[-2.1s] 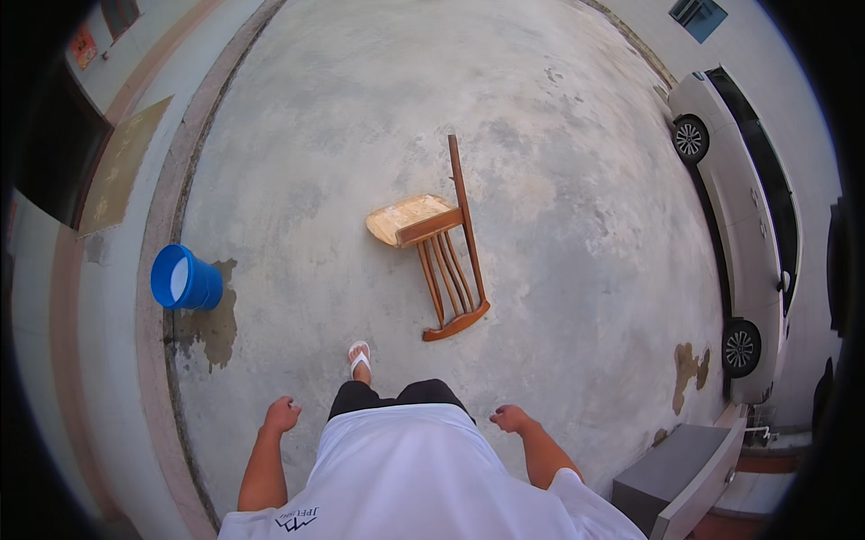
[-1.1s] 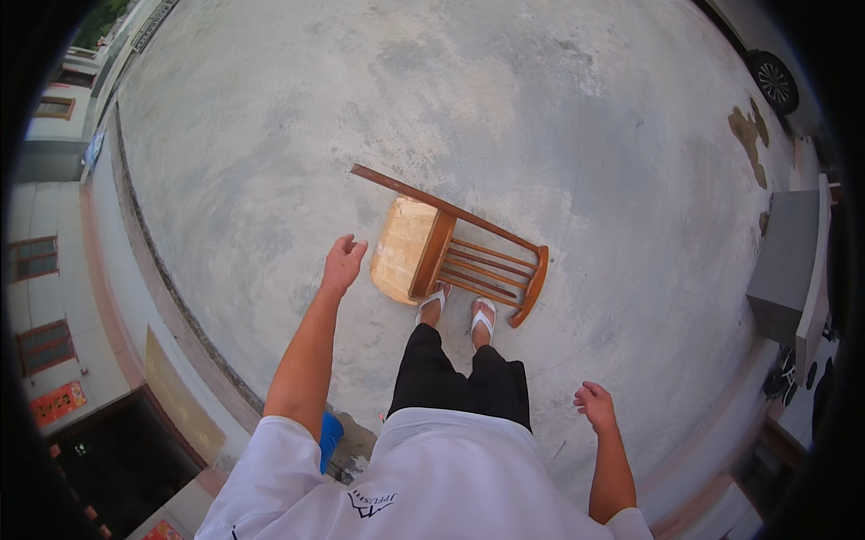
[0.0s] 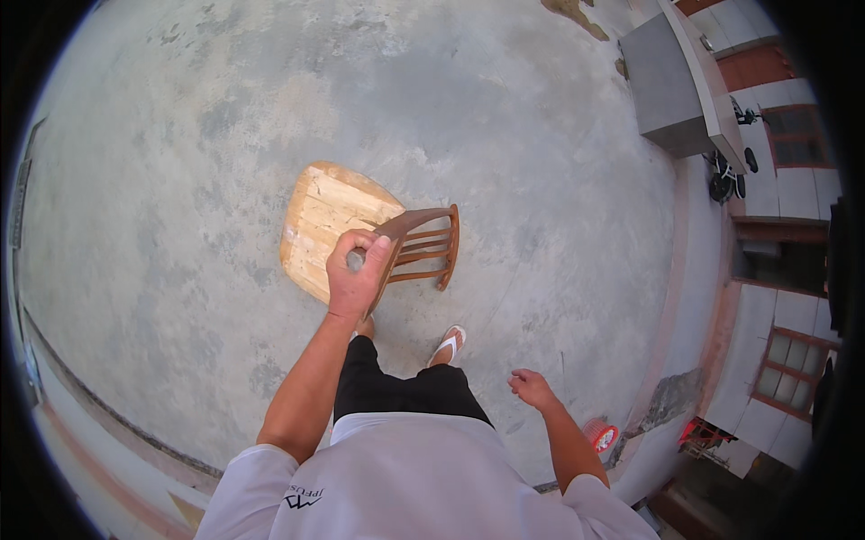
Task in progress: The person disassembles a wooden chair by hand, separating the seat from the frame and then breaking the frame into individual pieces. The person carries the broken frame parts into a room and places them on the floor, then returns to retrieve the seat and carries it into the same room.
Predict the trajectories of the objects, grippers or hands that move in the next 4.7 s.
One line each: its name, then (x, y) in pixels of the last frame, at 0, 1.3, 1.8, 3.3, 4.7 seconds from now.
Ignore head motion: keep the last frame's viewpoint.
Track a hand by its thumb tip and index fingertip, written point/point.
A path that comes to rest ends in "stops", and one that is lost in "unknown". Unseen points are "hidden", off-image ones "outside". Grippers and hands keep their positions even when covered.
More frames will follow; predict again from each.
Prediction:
wooden chair seat: (335, 223) (531, 229) (503, 227) (464, 251) (467, 227)
long chair leg with crossbar: (403, 224) (532, 324) (536, 337) (458, 296) (439, 330)
curved backrest top rail: (451, 247) (512, 300) (504, 310) hidden (433, 334)
left hand: (385, 243)/(375, 253) (557, 356)/(550, 358) (504, 401)/(512, 381) (360, 301)/(364, 303) (360, 287)/(377, 310)
right hand: (509, 380)/(512, 374) (554, 342)/(538, 351) (587, 216)/(605, 207) (537, 225)/(536, 244) (540, 205)/(534, 216)

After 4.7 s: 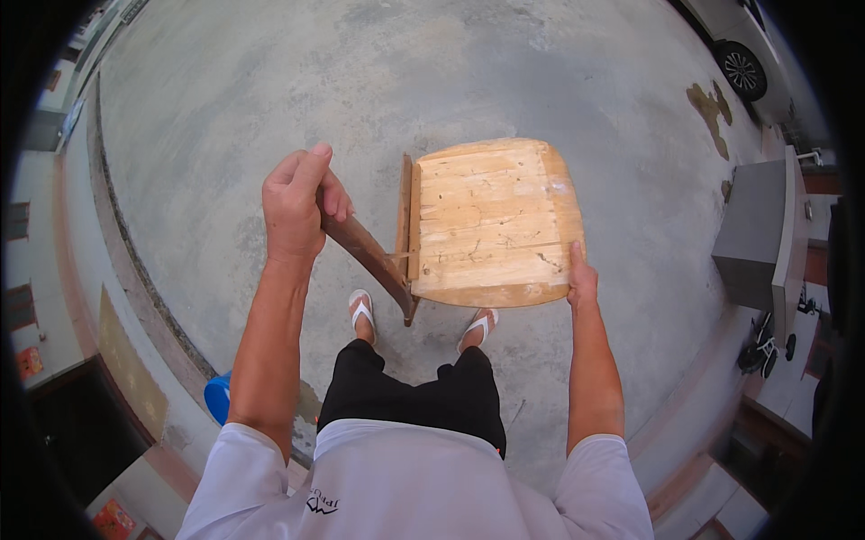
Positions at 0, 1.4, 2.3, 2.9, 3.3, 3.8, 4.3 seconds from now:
wooden chair seat: (495, 223) (512, 181) (533, 221) (576, 216) (579, 192) (586, 213) (563, 241)
long chair leg with crossbar: (378, 263) (413, 230) (365, 234) (418, 213) stops
curved backrest top rail: (411, 313) hidden hidden (490, 241) (492, 211) (493, 208) (471, 289)
left hand: (308, 137)/(311, 173) (541, 224)/(537, 227) (270, 155)/(296, 161) (305, 261)/(309, 266) (398, 332)/(397, 331) (419, 327)/(414, 321) (448, 324)/(444, 317)
right hand: (574, 241)/(564, 253) (566, 246)/(556, 242) (605, 259)/(600, 261) (607, 286)/(598, 282) (566, 240)/(562, 232) (589, 270)/(585, 259) (581, 265)/(569, 258)

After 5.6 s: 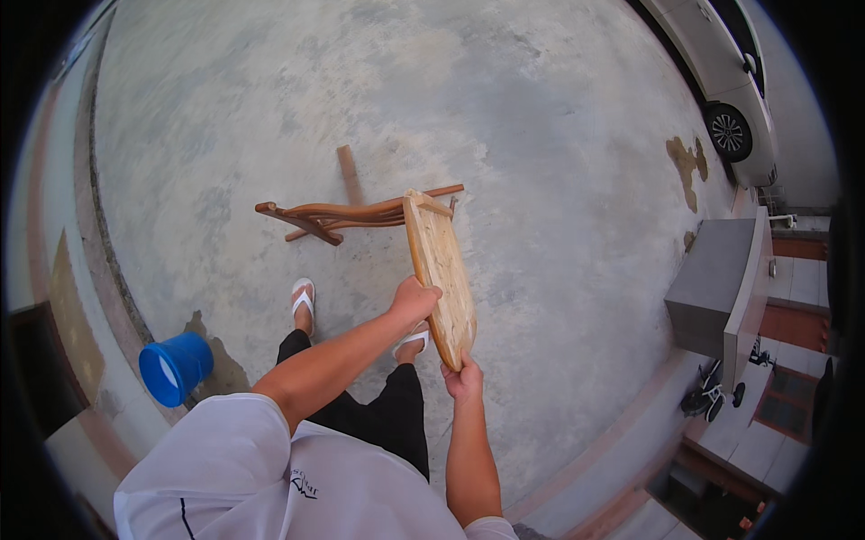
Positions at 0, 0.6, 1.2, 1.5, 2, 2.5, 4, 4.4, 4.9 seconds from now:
wooden chair seat: (441, 277) (476, 259) stops
curved backrest top rail: (300, 223) (300, 209) (300, 209) (300, 209) (300, 209) (300, 209) (325, 206) (390, 199) (387, 249)
curved wooden slat: hidden (431, 247) (431, 247) (431, 247) (431, 247) (431, 247) (378, 238) stops
curved wooden slat: hidden (357, 176) (357, 176) (357, 176) (357, 176) (357, 176) (389, 138) (451, 172) (420, 212)
curved wooden slat: hidden (359, 188) (359, 188) (359, 188) (359, 188) (359, 188) (382, 136) (428, 160) (405, 212)
curved wooden slat: hidden (358, 220) (358, 220) (358, 220) (358, 220) (358, 220) (350, 150) (359, 164) (375, 216)
curved wooden slat: hidden (358, 199) (358, 199) (358, 199) (358, 199) (358, 199) (374, 137) (411, 158) (393, 211)
left hand: (443, 292)/(441, 287) (313, 289)/(305, 284) (265, 342)/(258, 335) (255, 369)/(250, 365) (259, 349)/(262, 336) (249, 377)/(249, 382) (358, 167)/(362, 163) (378, 167)/(384, 164) (384, 199)/(382, 199)
right hand: (467, 346)/(456, 341) (449, 406)/(454, 405) (443, 350)/(446, 347) (461, 381)/(464, 383) (368, 393)/(373, 395) (334, 424)/(335, 429) (386, 229)/(392, 226) (459, 199)/(489, 195) (407, 195)/(411, 195)

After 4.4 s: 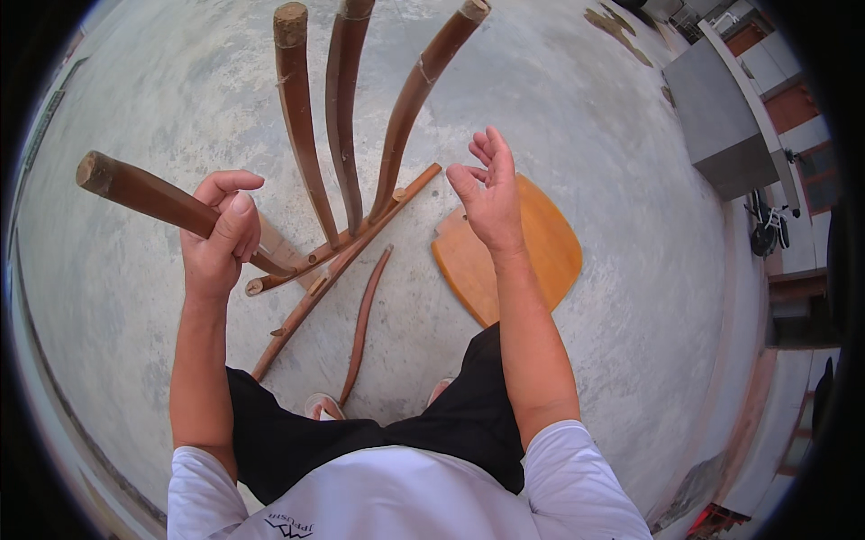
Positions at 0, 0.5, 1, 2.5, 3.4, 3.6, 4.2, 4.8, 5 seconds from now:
curved backrest top rail: (328, 248) (381, 332) (400, 327) (398, 340) (377, 356) (378, 348) (370, 346) (362, 324) (366, 331)
curved wooden slat: (403, 115) (397, 235) (470, 231) (440, 291) (457, 280) (424, 288) (411, 303) (578, 316) (530, 284)
curved wooden slat: (341, 115) (366, 253) (405, 243) (408, 283) (384, 278) (390, 281) (384, 287) (272, 263) (306, 249)
curved wooden slat: (189, 213) (310, 300) (294, 311) (350, 317) (334, 325) (342, 322) (349, 306) (259, 318) (277, 303)
curved wooden slat: (300, 128) (342, 267) (381, 250) (383, 302) (355, 305) (365, 317) (351, 276) (268, 294) (296, 286)
left hand: (239, 194)/(255, 182) (305, 254)/(305, 257) (266, 264)/(275, 237) (394, 282)/(388, 251) (362, 256)/(354, 269) (374, 269)/(360, 277) (375, 267)/(361, 280) (199, 230)/(210, 250) (244, 227)/(249, 245)
right hand: (451, 163)/(492, 130) (349, 218)/(357, 215) (441, 173)/(431, 183) (416, 208)/(413, 191) (516, 150)/(478, 144) (467, 176)/(439, 161) (456, 230)/(431, 202) (668, 287)/(660, 278) (655, 233)/(638, 223)

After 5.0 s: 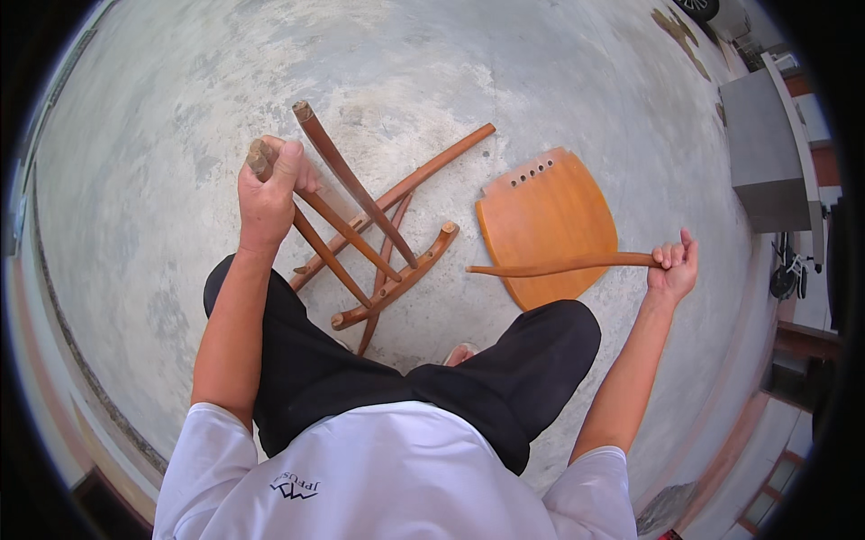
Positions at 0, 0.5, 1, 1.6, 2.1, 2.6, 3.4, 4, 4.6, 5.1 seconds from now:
curved backrest top rail: (399, 283) (377, 258) (319, 305) (319, 309) (350, 298) (377, 288) (346, 267) (347, 276) (340, 287) (349, 277)
curved wooden slat: (568, 265) (438, 255) (449, 288) stops
curved wooden slat: (354, 186) (354, 177) (396, 164) (414, 183) (408, 163) (348, 143) (526, 238) (417, 288) stops
curved wooden slat: (314, 240) (317, 245) (377, 220) (367, 226) (392, 230) (368, 247) (335, 240) (339, 238) (334, 249) (384, 302)
curved wooden slat: (338, 224) (327, 220) (359, 196) (343, 205) (364, 209) (371, 244) (326, 225) (335, 227) (356, 203) (470, 169)
left hand: (290, 152)/(290, 173) (305, 170)/(302, 184) (400, 207)/(369, 220) (379, 202)/(361, 218) (397, 221)/(371, 228) (377, 212)/(363, 211) (319, 157)/(305, 166) (342, 170)/(318, 103) (319, 165)/(328, 149) (536, 359)/(466, 357)
right hand: (696, 244)/(683, 229) (465, 162)/(493, 156) (387, 46)/(380, 64) (469, 19)/(436, 29) (436, 18)/(409, 29) (299, 55)/(292, 81) (659, 142)/(611, 147) (405, 140)/(386, 139) (376, 99)/(345, 121) (573, 43)/(546, 46)

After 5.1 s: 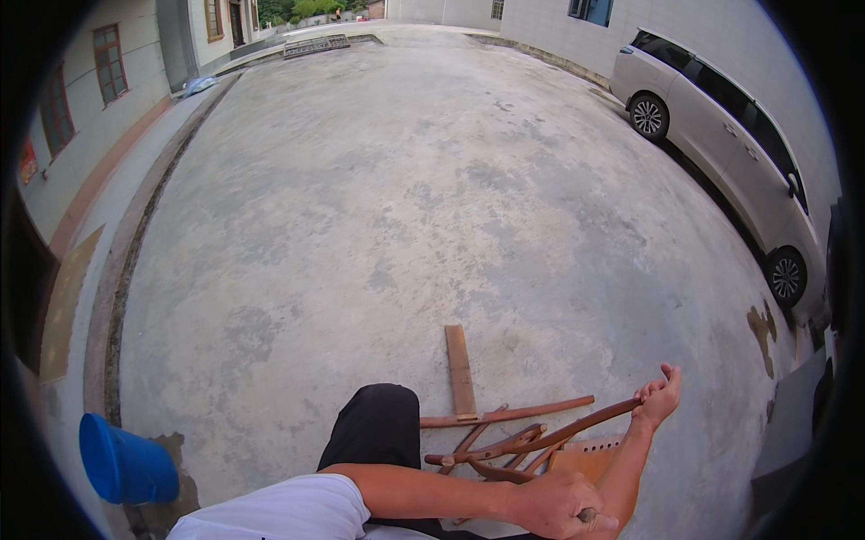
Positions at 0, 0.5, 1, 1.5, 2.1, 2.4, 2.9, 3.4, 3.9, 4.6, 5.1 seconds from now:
curved backrest top rail: (489, 451) (495, 438) (535, 407) (529, 475) (576, 483) (567, 470) (541, 475) (523, 474) (521, 463) (531, 464) (557, 438)
curved wooden slat: (514, 477) (485, 491) (390, 334) (476, 471) (522, 430) (532, 426) (528, 455) (502, 455) stops
curved wooden slat: (581, 425) (589, 440) (623, 455) (622, 464) (634, 447) (629, 443) (603, 464) (583, 465) (606, 459) (611, 472) (626, 482)
left hand: (604, 520)/(565, 515) outside (263, 268)/(273, 321) (511, 435)/(485, 458) (554, 400)/(538, 419) (551, 423)/(541, 420) (492, 496)/(498, 489) (459, 505)/(466, 483) (475, 500)/(467, 487) (497, 501)/(481, 484) (492, 467)/(484, 442)
right hand: (680, 369)/(665, 365) (697, 417)/(685, 409) (711, 472)/(706, 460) (719, 430)/(704, 423) (715, 368)/(687, 375) (717, 381)/(692, 384) (692, 427)/(667, 427) (632, 431)/(617, 426) (686, 428)/(676, 422) (698, 447)/(690, 442) (729, 495)/(725, 476)

